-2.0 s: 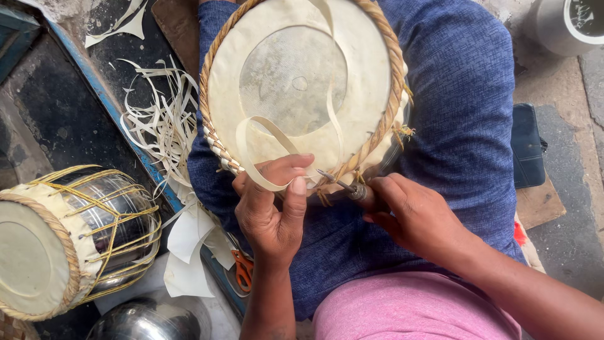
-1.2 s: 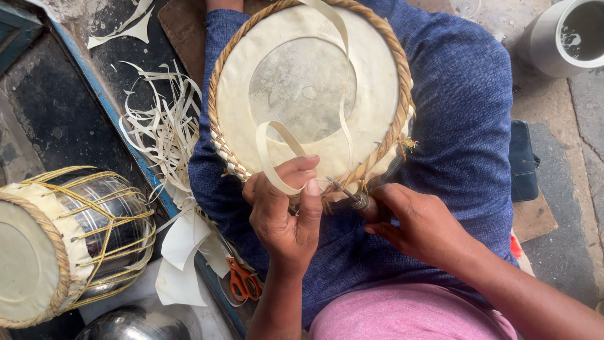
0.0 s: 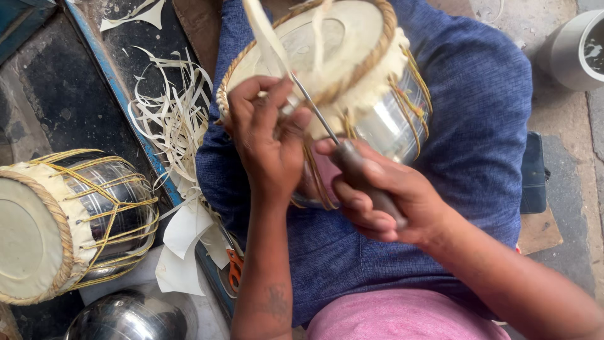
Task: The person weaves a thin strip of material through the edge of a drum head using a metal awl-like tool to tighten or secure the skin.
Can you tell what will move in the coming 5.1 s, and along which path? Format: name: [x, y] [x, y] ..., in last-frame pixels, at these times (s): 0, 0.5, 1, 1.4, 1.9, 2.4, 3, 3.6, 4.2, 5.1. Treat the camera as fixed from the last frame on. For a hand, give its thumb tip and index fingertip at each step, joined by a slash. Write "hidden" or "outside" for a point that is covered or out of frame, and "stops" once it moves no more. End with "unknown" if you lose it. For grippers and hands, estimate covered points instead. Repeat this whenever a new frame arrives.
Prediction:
steel drum with cream skin head and braided rim: [330, 94] [339, 100] [322, 96] [311, 95] [322, 93] [329, 93] [321, 79] [323, 87] [337, 95] [339, 76]
wooden-handled metal awl: [353, 166] [375, 208] [397, 250] [397, 250] [397, 250] [397, 250] [397, 250] [391, 249] [426, 200] [397, 202]
thin cream lacing strip: [264, 38] [293, 77] [302, 100] [339, 169] [367, 226] [334, 201] [345, 152] [385, 177] stops
left hand: [311, 108]/[295, 79] [325, 139]/[314, 132] [322, 154]/[313, 140] [327, 156]/[319, 148] [323, 162]/[313, 158] [310, 153]/[304, 130] [318, 154]/[310, 150] [324, 131]/[307, 133] [321, 129]/[306, 126] [357, 145]/[310, 110]
right hand: [348, 214]/[343, 161] [422, 298]/[412, 277] [335, 174]/[356, 164] [370, 230]/[390, 217] [346, 186]/[364, 175] [336, 237]/[361, 215] [363, 260]/[368, 237] [407, 257]/[386, 238] [439, 225]/[428, 179] [402, 232]/[395, 178]

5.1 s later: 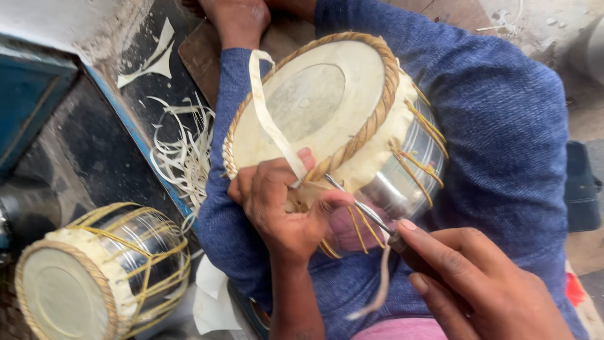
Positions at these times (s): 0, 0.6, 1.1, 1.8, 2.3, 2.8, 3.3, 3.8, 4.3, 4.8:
steel drum with cream skin head and braided rim: [332, 132] [356, 138] [356, 137] [362, 138] [348, 140] [331, 145] [332, 144] [324, 146] [318, 160] [307, 149]
wooden-handled metal awl: [408, 252] [411, 240] [404, 245] [395, 227] [387, 227] [346, 213] [360, 221] [390, 254] stops
thin cream lacing strip: [261, 104] [261, 104] [261, 104] [261, 104] [261, 104] [261, 104] [261, 104] [261, 104] [396, 286] [411, 229]
left hand: [357, 201]/[307, 166] [355, 199]/[305, 176] [352, 202]/[304, 162] [351, 190]/[304, 158] [335, 182]/[294, 161] [298, 171]/[298, 178] [311, 171]/[306, 179] [350, 221]/[346, 214] [338, 239]/[333, 229] [312, 221]/[290, 218]
right hand: [416, 283]/[403, 226] [422, 265]/[409, 221] [416, 274]/[408, 231] [401, 258]/[395, 216] [405, 244]/[387, 205] [369, 247]/[347, 191] [372, 255]/[369, 207] [416, 214]/[394, 217] [396, 273]/[365, 227] [439, 265]/[441, 263]

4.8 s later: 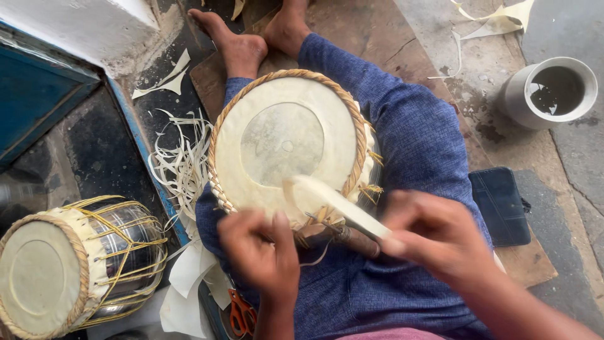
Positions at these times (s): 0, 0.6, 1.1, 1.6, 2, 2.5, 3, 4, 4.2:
steel drum with cream skin head and braided rim: [291, 153] [291, 153] [291, 153] [276, 158] [277, 157] [284, 147] [308, 143] [277, 157] [282, 162]
wooden-handled metal awl: [354, 240] [354, 240] [342, 237] [341, 251] [344, 256] [334, 253] [475, 281] [408, 285] [389, 286]
thin cream lacing strip: [335, 201] [246, 245] [214, 211] [209, 213] [227, 211] [211, 205] [385, 215] [379, 191] [340, 199]
left hand: [280, 217]/[261, 216] [334, 261]/[323, 242] [286, 236]/[282, 232] [283, 232]/[278, 227] [304, 225]/[298, 222] [295, 205]/[276, 186] [286, 163]/[274, 164] [301, 204]/[287, 185] [300, 204]/[290, 190]
right hand: [386, 250]/[389, 249] [340, 260]/[332, 247] [348, 259]/[355, 233] [341, 278]/[351, 251] [336, 281]/[344, 251] [337, 258]/[312, 253] [441, 306]/[443, 265] [403, 330]/[386, 308] [334, 212]/[348, 195]

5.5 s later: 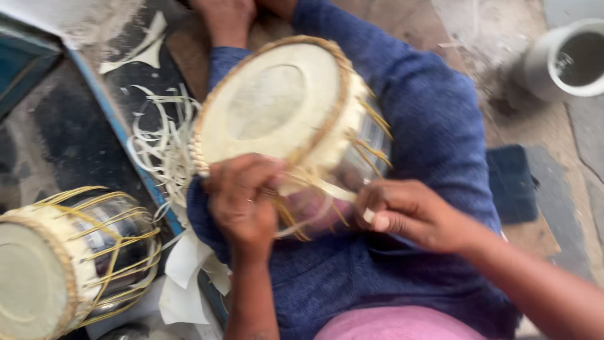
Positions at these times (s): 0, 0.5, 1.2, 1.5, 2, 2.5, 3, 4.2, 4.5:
steel drum with cream skin head and braided rim: [291, 130] [291, 123] [291, 121] [276, 123] [272, 119] [281, 114] [260, 119] [253, 115] [251, 110]
wooden-handled metal awl: hidden hidden [360, 241] [568, 181] [588, 36] [486, 67] [329, 115] [251, 136] [236, 160]
thin cream lacing strip: [340, 193] [400, 168] stops
left hand: [286, 170]/[281, 161] [235, 87]/[221, 88] [262, 123]/[253, 115] [305, 219]/[302, 209] [301, 213]/[298, 200] [294, 201]/[290, 186] [282, 194]/[270, 180] [253, 192]/[246, 181] [252, 194]/[250, 190]
right hand: [379, 221]/[387, 223] [367, 214]/[363, 206] [369, 262]/[381, 245] [579, 217]/[590, 183] [583, 49]/outside [500, 27]/[503, 19] [355, 49]/[329, 46] [226, 136]/[221, 113] [214, 152]/[212, 143]

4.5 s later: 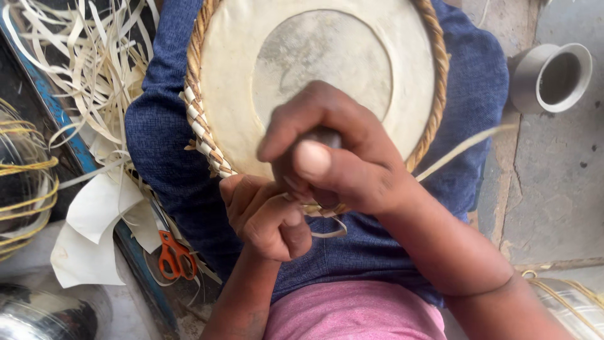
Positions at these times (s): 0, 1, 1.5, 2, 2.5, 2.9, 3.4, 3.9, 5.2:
steel drum with cream skin head and braided rim: [316, 83] [322, 91] [321, 85] [317, 82] [314, 80] [316, 82] [313, 82] [312, 86] [313, 100]
wooden-handled metal awl: [311, 165] [307, 187] stops
smartphone in dark blue flip case: hidden [466, 174] [464, 170] [463, 175] [461, 176] [451, 174] [458, 171] [460, 175] [405, 168]
left hand: [297, 200]/[293, 193] [290, 208]/[273, 200] [287, 201]/[270, 191] [282, 198]/[266, 189] [279, 197]/[261, 187] [283, 196]/[265, 185] [277, 199]/[277, 186] [280, 193]/[279, 178] [318, 306]/[309, 308]
right hand: [293, 154]/[275, 131] [448, 199]/[470, 190] [446, 187]/[478, 172] [471, 179]/[481, 165] [472, 182]/[474, 173] [469, 180]/[468, 171] [472, 197]/[478, 187] [457, 206]/[467, 194] unknown

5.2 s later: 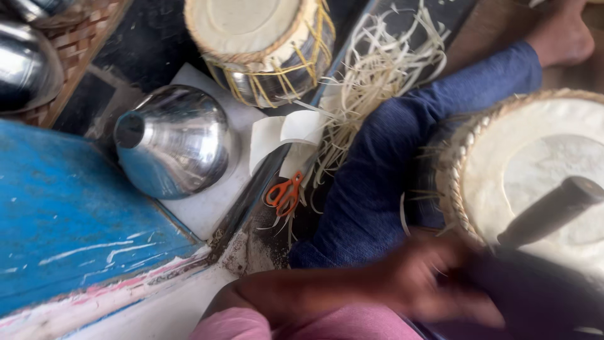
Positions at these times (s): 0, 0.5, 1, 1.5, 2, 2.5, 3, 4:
wooden-handled metal awl: [547, 213] [547, 213] [547, 213] [547, 213] [547, 213] [547, 213] [547, 213] [529, 204]
thin cream lacing strip: [403, 212] [403, 212] [403, 212] [430, 291] [438, 293] [419, 288] [413, 284] [443, 283]
smartphone in dark blue flip case: [538, 293] [214, 21] hidden hidden hidden hidden hidden hidden
left hand: [446, 294]/[449, 286] outside [391, 172]/[384, 163] [457, 259]/[456, 267] [443, 251]/[447, 260] [430, 295]/[444, 286] [442, 273]/[453, 270] [459, 269]/[472, 244]

